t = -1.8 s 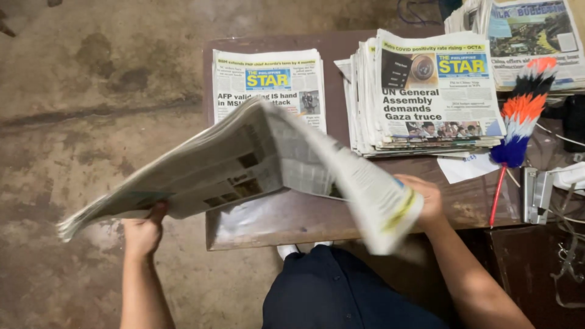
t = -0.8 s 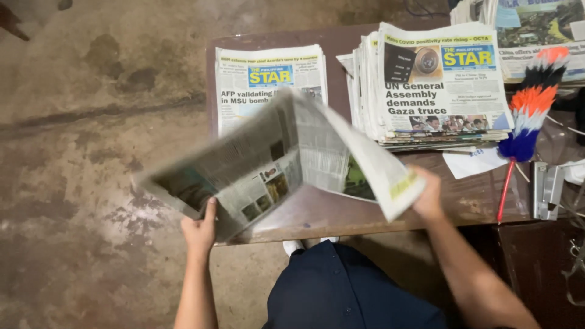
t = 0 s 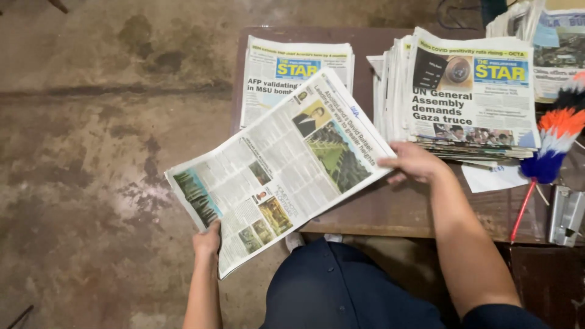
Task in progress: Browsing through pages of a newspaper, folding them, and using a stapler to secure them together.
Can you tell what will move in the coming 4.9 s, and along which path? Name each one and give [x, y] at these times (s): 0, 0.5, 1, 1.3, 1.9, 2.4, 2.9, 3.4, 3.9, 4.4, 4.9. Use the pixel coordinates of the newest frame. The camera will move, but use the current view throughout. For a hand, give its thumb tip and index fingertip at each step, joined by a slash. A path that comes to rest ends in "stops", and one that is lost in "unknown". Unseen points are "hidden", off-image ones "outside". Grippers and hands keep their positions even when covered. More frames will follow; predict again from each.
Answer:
Philippine Star newspaper with 'Marcos skips COP28' headline: [279, 169] [282, 172] [292, 175] [304, 211] [285, 196] [327, 175] [321, 167] [314, 168] [297, 158] [297, 175] [350, 179]
left hand: [220, 219]/[211, 230] [213, 219]/[205, 228] [210, 211]/[206, 219] [222, 213]/[212, 223] [201, 211]/[198, 205] [223, 200]/[224, 195] [234, 198]/[225, 187] [214, 184]/[209, 185] [344, 210]/[329, 170] [347, 198]/[360, 174] [278, 232]/[289, 215]
right hand: [379, 158]/[380, 153] [391, 157]/[388, 156] [397, 221]/[396, 210] [385, 217]/[386, 214] [381, 227]/[388, 229] [416, 211]/[424, 217] [401, 201]/[410, 215] [425, 161]/[424, 159] [373, 150]/[375, 151] [379, 150]/[374, 142] [394, 131]/[402, 106]

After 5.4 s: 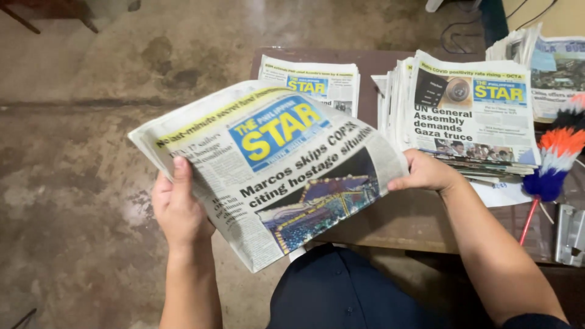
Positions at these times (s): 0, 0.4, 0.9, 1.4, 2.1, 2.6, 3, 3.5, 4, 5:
Philippine Star newspaper with 'Marcos skips COP28' headline: [283, 174] [246, 183] [263, 183] [262, 188] [267, 184] [266, 191] [288, 196] [297, 216] [289, 222] [302, 212]
left hand: [174, 162]/[187, 154] [109, 171]/[117, 162] [179, 223]/[183, 219] [182, 232]/[188, 228] [184, 235]/[192, 227] [184, 236]/[191, 229] [199, 234]/[193, 231] [206, 233]/[212, 239] [209, 240]/[206, 244] [219, 211]/[213, 202]
right hand: [389, 192]/[383, 181] [365, 177]/[359, 169] [315, 156]/[321, 139] [353, 223]/[364, 212] [340, 212]/[355, 215] [339, 221]/[348, 221] [369, 234]/[375, 228] [387, 239]/[388, 233] [377, 231]/[375, 225] [391, 215]/[384, 204]

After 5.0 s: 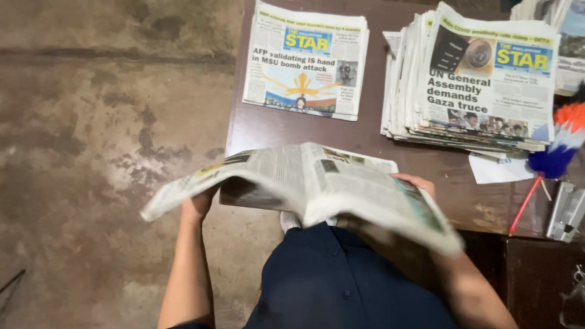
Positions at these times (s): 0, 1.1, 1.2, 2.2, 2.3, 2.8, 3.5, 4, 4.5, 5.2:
Philippine Star newspaper with 'Marcos skips COP28' headline: [303, 183] [276, 149] [274, 149] [255, 164] [259, 156] [279, 88] [293, 104] [295, 108] [307, 128] [313, 130]
left hand: [214, 181]/[207, 171] [206, 181]/[207, 187] [208, 180]/[208, 187] [198, 209]/[198, 210] [201, 202]/[200, 203] [228, 160]/[231, 170] [272, 172]/[274, 181] [257, 170]/[250, 182] [251, 193]/[251, 191] [273, 196]/[265, 194]
right hand: [399, 188]/[391, 176] [363, 129]/[372, 109] [358, 133]/[364, 114] [320, 173]/[310, 162] [326, 156]/[315, 146] [361, 90]/[353, 66] [320, 182]/[318, 187] [328, 188]/[327, 195] [354, 202]/[345, 207] [362, 196]/[358, 198]

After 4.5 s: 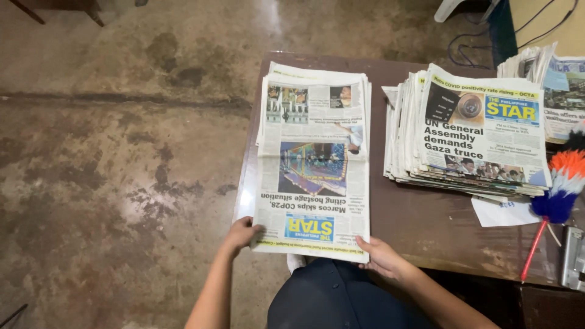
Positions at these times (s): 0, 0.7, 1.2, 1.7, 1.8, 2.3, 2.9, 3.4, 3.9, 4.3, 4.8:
Philippine Star newspaper with 'Marcos skips COP28' headline: [313, 166] [318, 169] [320, 168] [318, 167] [319, 167] [317, 165] [310, 159] [309, 156] [317, 155] [310, 162] [314, 168]
left hand: [259, 228]/[258, 226] [279, 231]/[272, 229] [279, 230]/[270, 227] [278, 229]/[271, 225] [278, 229]/[271, 225] [274, 227]/[267, 226] [262, 221]/[256, 226] [256, 213]/[250, 216] [292, 245]/[295, 249] [328, 260]/[328, 265] [328, 267]/[329, 271]
right hand: [358, 239]/[350, 244] [366, 233]/[363, 235] [366, 234]/[362, 233] [366, 230]/[360, 233] [367, 230]/[361, 233] [363, 231]/[361, 233] [354, 241]/[355, 242] [350, 251]/[351, 251] [345, 252]/[349, 253] [338, 260]/[341, 259] [349, 265]/[349, 266]

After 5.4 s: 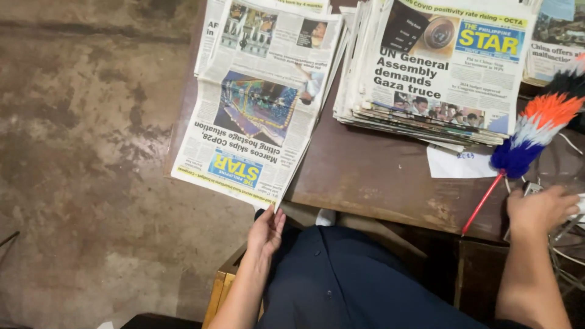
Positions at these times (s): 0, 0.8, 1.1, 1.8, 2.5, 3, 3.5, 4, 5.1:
Philippine Star newspaper with 'Marcos skips COP28' headline: [261, 101] [263, 108] [261, 103] [261, 103] [257, 103] [262, 108] [260, 109] [253, 108] [257, 120]
silver metal stapler: [530, 199] [316, 207] [312, 212] [316, 222] [297, 213] [299, 218] [298, 221] [379, 180] [442, 213]
left hand: [270, 208]/[276, 207] [290, 204]/[291, 207] [292, 201]/[291, 205] [295, 201]/[293, 204] [285, 191]/[290, 197] [295, 196]/[294, 201] [292, 197]/[291, 199] [284, 206]/[284, 204] [282, 218]/[288, 217]
right hand: [523, 188]/[559, 191] [311, 210]/[324, 203] [296, 200]/[311, 199] [292, 191]/[312, 210] [288, 193]/[306, 211] [294, 193]/[307, 212] [293, 198]/[311, 211] [363, 178]/[390, 173] [334, 146]/[333, 152]

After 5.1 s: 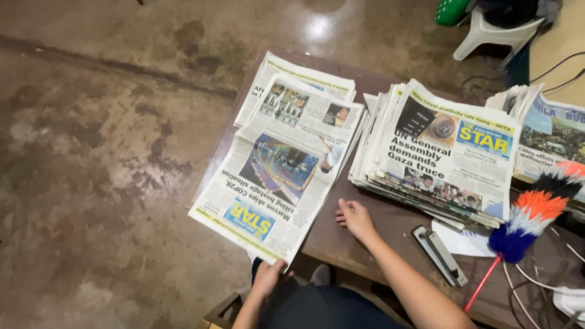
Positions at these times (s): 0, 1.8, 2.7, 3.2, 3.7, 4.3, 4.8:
Philippine Star newspaper with 'Marcos skips COP28' headline: [279, 169] [257, 234] [296, 191] [305, 180] [307, 187] [294, 236] [311, 228]
left hand: [282, 263]/[287, 264] [161, 231]/[170, 229] [200, 201]/[192, 202] [206, 199]/[209, 198] [196, 195]/[198, 196] [205, 182]/[206, 184] [217, 148]/[212, 155]
right hand: [343, 203]/[340, 209] [351, 272]/[348, 263] [377, 268]/[388, 267] [382, 275]/[392, 260] [392, 280]/[400, 264] [394, 257]/[393, 225] [410, 214]/[414, 213]

